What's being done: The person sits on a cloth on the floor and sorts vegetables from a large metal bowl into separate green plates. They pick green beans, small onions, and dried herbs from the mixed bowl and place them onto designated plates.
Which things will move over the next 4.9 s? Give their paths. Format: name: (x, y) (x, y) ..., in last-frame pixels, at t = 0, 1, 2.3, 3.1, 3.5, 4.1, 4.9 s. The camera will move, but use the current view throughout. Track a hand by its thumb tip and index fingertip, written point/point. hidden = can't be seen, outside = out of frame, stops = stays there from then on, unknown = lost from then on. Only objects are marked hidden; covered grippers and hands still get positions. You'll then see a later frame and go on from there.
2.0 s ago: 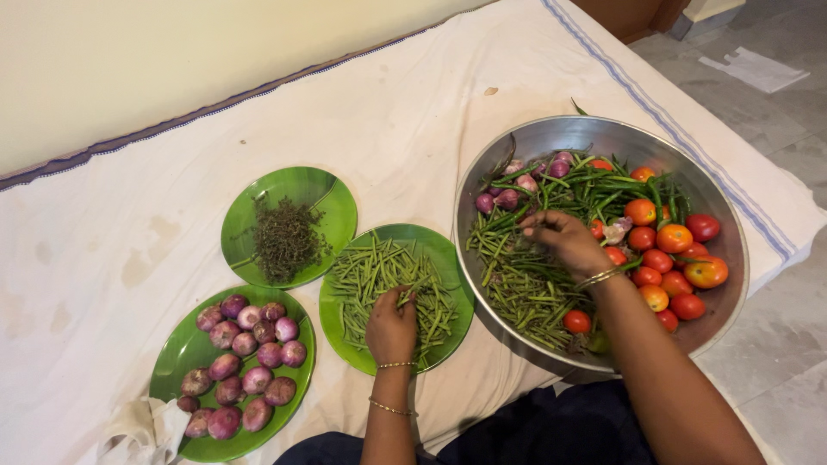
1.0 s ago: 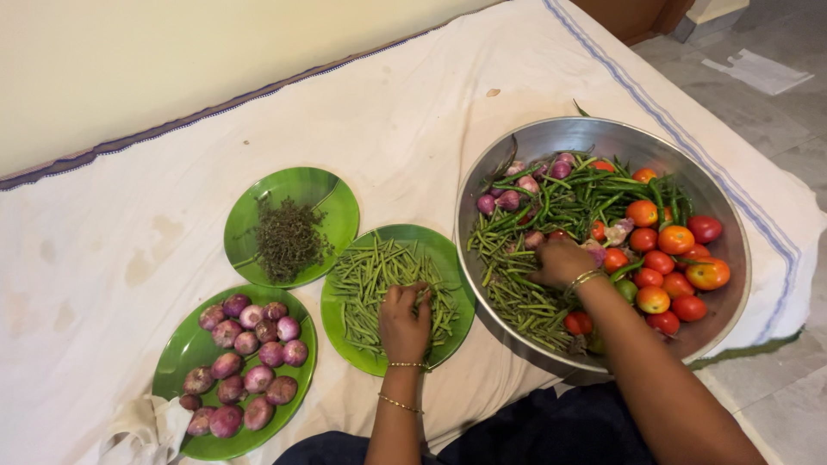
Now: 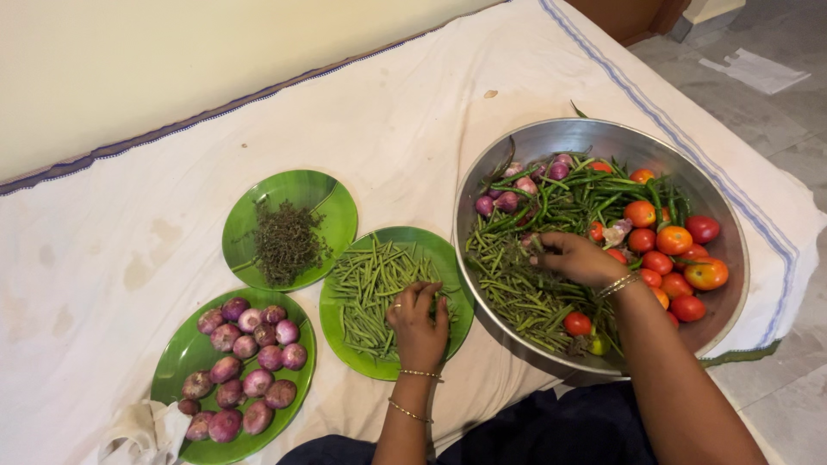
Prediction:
clump of dried herbs: (530, 249) (513, 287) (517, 289) (512, 309) (513, 274) (507, 274) (538, 258)
single green bean: hidden hidden hidden (486, 301) (484, 306) (501, 309) (389, 297)
left hand: (442, 302)/(439, 285) (506, 329)/(491, 284) (468, 308)/(474, 296) (470, 309)/(471, 303) (482, 309)/(493, 303) (487, 313)/(495, 308) (400, 295)/(399, 289)
right hand: (533, 263)/(526, 254) (522, 298)/(510, 285) (517, 303)/(515, 290) (517, 309)/(512, 300) (516, 257)/(505, 256) (502, 270)/(491, 264) (543, 244)/(535, 242)

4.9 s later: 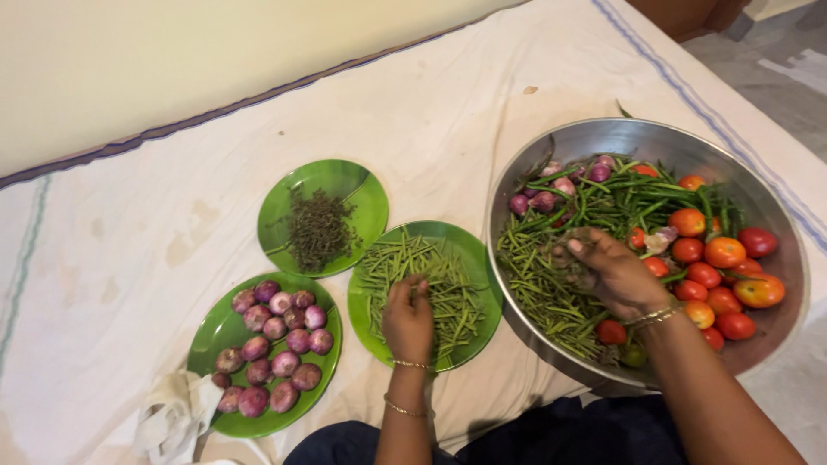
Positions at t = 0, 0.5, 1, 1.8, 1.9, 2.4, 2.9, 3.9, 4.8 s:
clump of dried herbs: (569, 258) (546, 269) (485, 328) (307, 241) (312, 248) hidden hidden hidden hidden
left hand: (426, 285)/(425, 280) (451, 286)/(448, 271) (470, 303)/(486, 296) (261, 230)/(293, 226) (273, 251)/(297, 239) (309, 351)/(314, 335) (387, 413)/(398, 392) (409, 371)/(411, 361) (453, 386)/(456, 377)
right hand: (575, 243)/(566, 242) (543, 271)/(534, 262) (496, 353)/(476, 333) (568, 297)/(557, 289) (569, 295)/(557, 288) (568, 266)/(562, 254) (569, 312)/(562, 296) (575, 340)/(576, 312) (573, 303)/(578, 296)

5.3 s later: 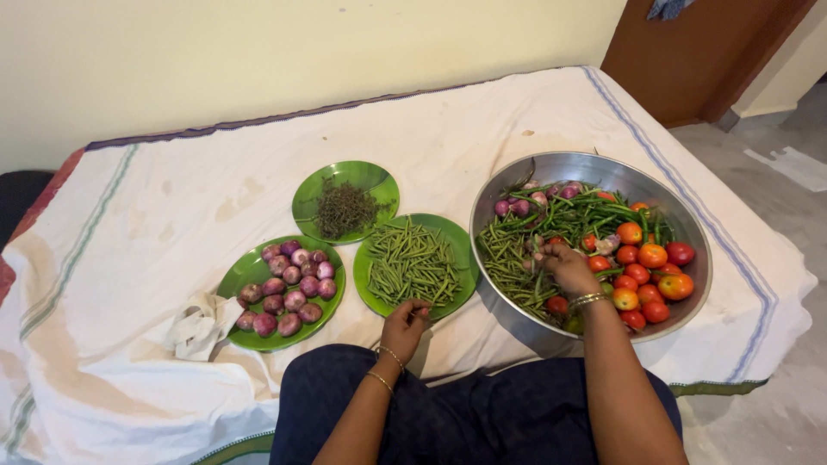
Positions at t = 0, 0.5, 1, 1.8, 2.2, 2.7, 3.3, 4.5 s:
handful of green beans: hidden hidden hidden (466, 268) (456, 270) (456, 286) (457, 283) (444, 290)
left hand: (426, 311)/(429, 305) (423, 312)/(424, 307) (428, 309)/(430, 304) (453, 279)/(460, 277) (451, 277)/(458, 268) (447, 276)/(452, 275) (453, 280)/(463, 271) (434, 273)/(445, 276)
right hand: (538, 257)/(535, 256) (545, 256)/(541, 245) (541, 256)/(550, 263) (482, 271)/(479, 260) (468, 282)/(465, 271) (547, 298)/(540, 282) (534, 272)/(540, 263) (473, 296)/(467, 282)

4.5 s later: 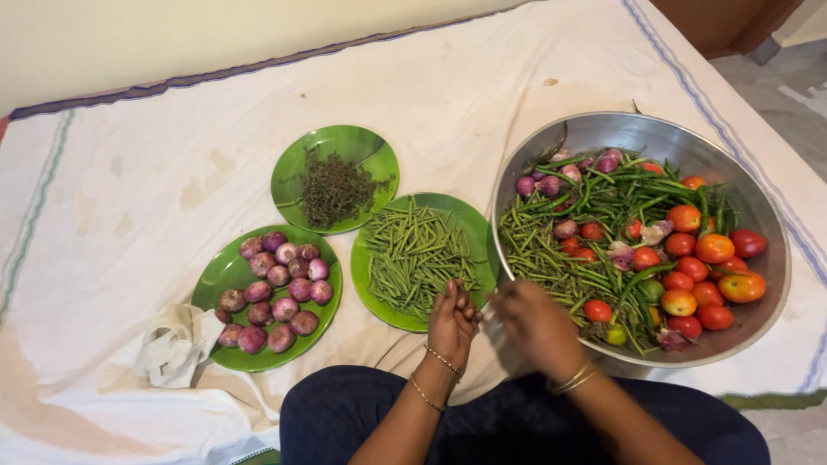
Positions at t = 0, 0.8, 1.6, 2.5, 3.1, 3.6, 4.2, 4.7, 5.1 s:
handful of green beans: (461, 302) (473, 306) (483, 312) (468, 304) (470, 312) stops
left hand: (449, 282)/(461, 284) (461, 284)/(477, 289) (469, 285)/(491, 283) (450, 282)/(472, 282) (455, 283)/(476, 290) stops
right hand: (500, 317)/(492, 298) (566, 301)/(565, 289) (569, 264)/(568, 259) (563, 256)/(561, 249) (562, 260)/(556, 254) (542, 302)/(550, 260) (532, 298)/(536, 259) (557, 283)/(570, 245) (578, 258)/(583, 240)

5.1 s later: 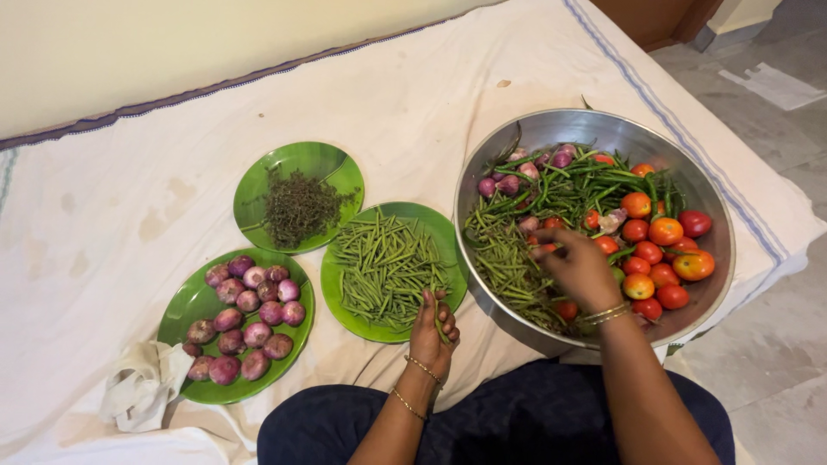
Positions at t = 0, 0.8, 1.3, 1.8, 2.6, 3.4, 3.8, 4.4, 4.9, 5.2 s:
handful of green beans: (439, 322) (442, 324) (441, 324) (449, 317) (424, 311) (428, 317) (431, 324) (437, 318) stops
left hand: (422, 291)/(443, 295) (425, 291)/(445, 297) (424, 291)/(444, 297) (426, 292)/(452, 294) (404, 297)/(420, 291) (408, 287)/(426, 297) (407, 290)/(429, 304) (406, 291)/(437, 294) stops
right hand: (538, 257)/(541, 238) (504, 287)/(499, 257) (520, 254)/(523, 247) (508, 275)/(501, 270) (436, 327)/(421, 294) (516, 263)/(512, 245) (507, 280)/(511, 260) (510, 280)/(515, 273) (503, 281)/(507, 264) (504, 284)/(507, 267)

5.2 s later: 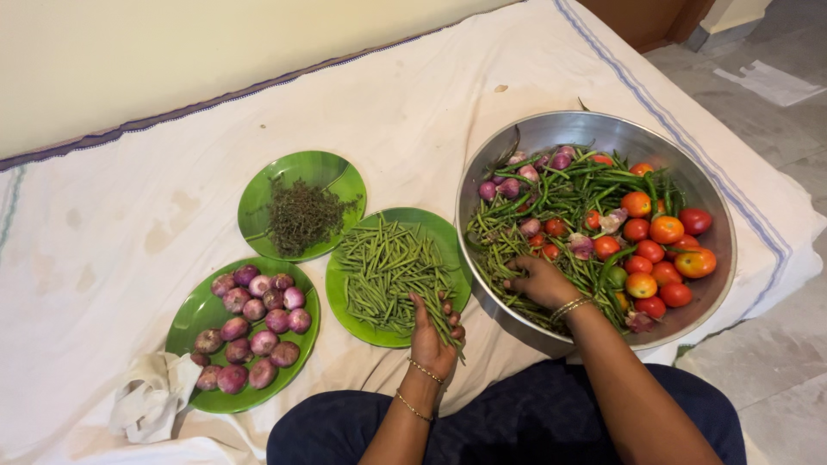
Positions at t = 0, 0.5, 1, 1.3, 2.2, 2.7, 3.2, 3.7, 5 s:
handful of green beans: (441, 322) (439, 319) (440, 318) (440, 318) (451, 319) (434, 320) (419, 316) (407, 306) (405, 291)
left hand: (409, 294)/(441, 297) (409, 294)/(440, 297) (408, 296)/(440, 295) (409, 296)/(441, 295) (411, 296)/(451, 290) (405, 298)/(444, 288) (394, 299)/(422, 289) (392, 290)/(387, 279) (391, 284)/(374, 257)
right hand: (505, 286)/(508, 269) (510, 281)/(516, 263) (517, 269)/(518, 257) (522, 270)/(519, 249) (511, 272)/(504, 263) (451, 330)/(432, 306) (435, 336)/(421, 308) (484, 290)/(474, 273) (514, 310)/(514, 294)

